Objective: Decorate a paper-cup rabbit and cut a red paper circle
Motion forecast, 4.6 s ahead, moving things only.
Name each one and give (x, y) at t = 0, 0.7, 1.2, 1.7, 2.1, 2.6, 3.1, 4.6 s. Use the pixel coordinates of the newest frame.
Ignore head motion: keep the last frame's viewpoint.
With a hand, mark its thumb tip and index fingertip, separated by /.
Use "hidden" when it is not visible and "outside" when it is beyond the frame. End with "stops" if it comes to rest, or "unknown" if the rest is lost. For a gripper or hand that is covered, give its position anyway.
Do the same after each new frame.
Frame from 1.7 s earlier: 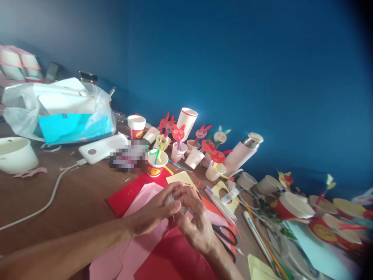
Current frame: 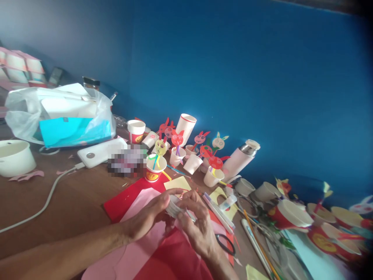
clear tape roll: (176, 208) (174, 206) (172, 207) (178, 203) (170, 199) (173, 201) stops
left hand: (168, 194)/(182, 191) (170, 198)/(180, 197) (167, 193)/(178, 195) (172, 192)/(181, 191) (177, 204)/(179, 196) (174, 197)/(181, 195) stops
right hand: (180, 212)/(175, 214) (179, 216)/(173, 208) (185, 215)/(174, 212) (181, 213)/(178, 207) (183, 214)/(174, 204) (181, 211)/(175, 202) (184, 215)/(176, 208) (181, 211)/(175, 208)

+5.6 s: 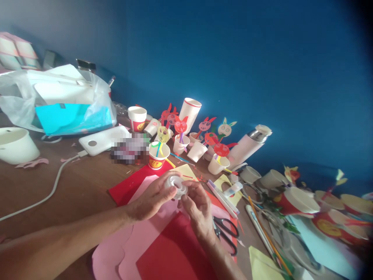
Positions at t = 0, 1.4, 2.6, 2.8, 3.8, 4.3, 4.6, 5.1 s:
left hand: (177, 186)/(182, 177) (176, 183)/(182, 180) (177, 189)/(174, 166) (178, 191)/(174, 168) (179, 184)/(179, 173) (175, 180)/(180, 176) (171, 173)/(182, 176) (171, 172)/(186, 194)
right hand: (183, 195)/(182, 186) (180, 199)/(179, 188) (184, 187)/(180, 188) (185, 189)/(182, 193) (183, 189)/(183, 190) (186, 188)/(185, 195) (193, 194)/(192, 200) (198, 197)/(196, 202)

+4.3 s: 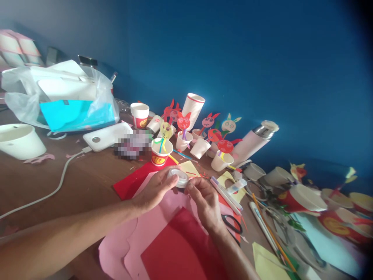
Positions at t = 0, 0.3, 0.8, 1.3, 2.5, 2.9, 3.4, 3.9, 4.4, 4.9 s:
clear tape roll: (178, 178) (181, 182) (178, 186) (177, 205) (182, 217) (181, 214) (182, 218) (177, 229) (178, 214) (178, 194)
left hand: (179, 175)/(183, 172) (174, 169)/(185, 172) (174, 168)/(189, 190) (192, 213)/(198, 206) (182, 230)/(193, 227) (183, 226)/(193, 222) (188, 217)/(195, 214) (185, 226)/(185, 224) (185, 193)/(183, 193) (180, 174)/(177, 176)
right hand: (189, 184)/(188, 191) (196, 189)/(195, 196) (202, 193)/(200, 198) (194, 215)/(195, 218) (207, 212)/(204, 219) (207, 209)/(201, 212) (201, 212)/(195, 215) (195, 218)/(186, 216) (194, 207)/(194, 191) (168, 203)/(183, 183)

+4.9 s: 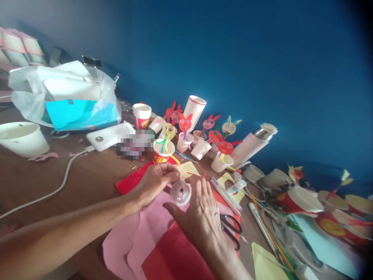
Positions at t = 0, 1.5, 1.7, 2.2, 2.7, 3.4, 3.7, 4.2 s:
clear tape roll: (181, 193) (192, 185) (191, 187) (191, 184) (189, 177) (189, 175) (188, 179) (196, 192)
left hand: (182, 174)/(179, 176) (181, 175)/(186, 181) (186, 182)/(184, 188) (187, 181)/(184, 189) (184, 174)/(182, 182) (185, 173)/(182, 179) (186, 175)/(182, 183) (191, 196)/(190, 206)
right hand: (170, 201)/(185, 182) (203, 192)/(191, 182) (201, 193)/(189, 183) (200, 189)/(189, 177) (209, 183)/(202, 186) (208, 196)/(207, 201) (210, 200)/(208, 199) (215, 198)/(210, 185)

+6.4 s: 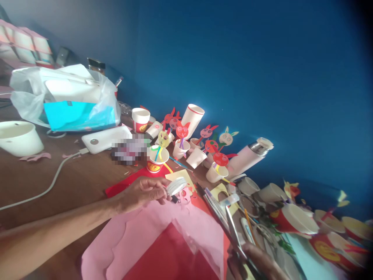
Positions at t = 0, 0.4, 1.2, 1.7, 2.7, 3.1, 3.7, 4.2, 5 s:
clear tape roll: (177, 187) (178, 188) (187, 200) (185, 199) (180, 197) (182, 203) (180, 205) (175, 206) (181, 210)
black-handled scissors: (202, 240) (194, 244) (185, 237) (184, 234) (199, 226) (204, 224) (200, 251) stops
left hand: (166, 192)/(165, 201) (167, 196)/(166, 205) (175, 211)/(173, 221) (174, 209)/(174, 217) (172, 201)/(171, 210) (173, 205)/(173, 216) (173, 213)/(172, 222) (173, 213)/(171, 220) (174, 214)/(175, 228)

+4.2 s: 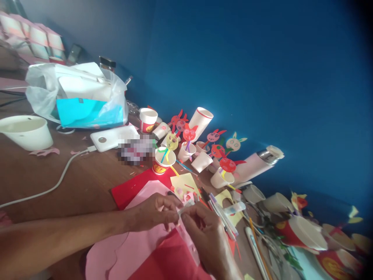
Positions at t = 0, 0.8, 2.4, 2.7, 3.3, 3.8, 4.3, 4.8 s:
clear tape roll: (182, 211) (189, 216) (192, 228) (195, 235) (198, 240) (197, 253) (199, 255) (203, 258)
small piece of clear tape: hidden hidden hidden hidden hidden (204, 193) (210, 191) (218, 196)
left hand: (180, 218)/(178, 226) (182, 220)/(182, 234) (180, 201)/(179, 208) (181, 191)/(181, 196) (180, 190)/(177, 193) (180, 191)/(180, 193) (197, 201)/(197, 201) (202, 215)/(206, 208)
right hand: (184, 215)/(182, 224) (208, 198)/(206, 204) (196, 209)/(193, 212) (196, 213)/(195, 220) (196, 211)/(198, 222) (208, 196)/(207, 203) (215, 193)/(213, 199) (221, 203)/(216, 204)

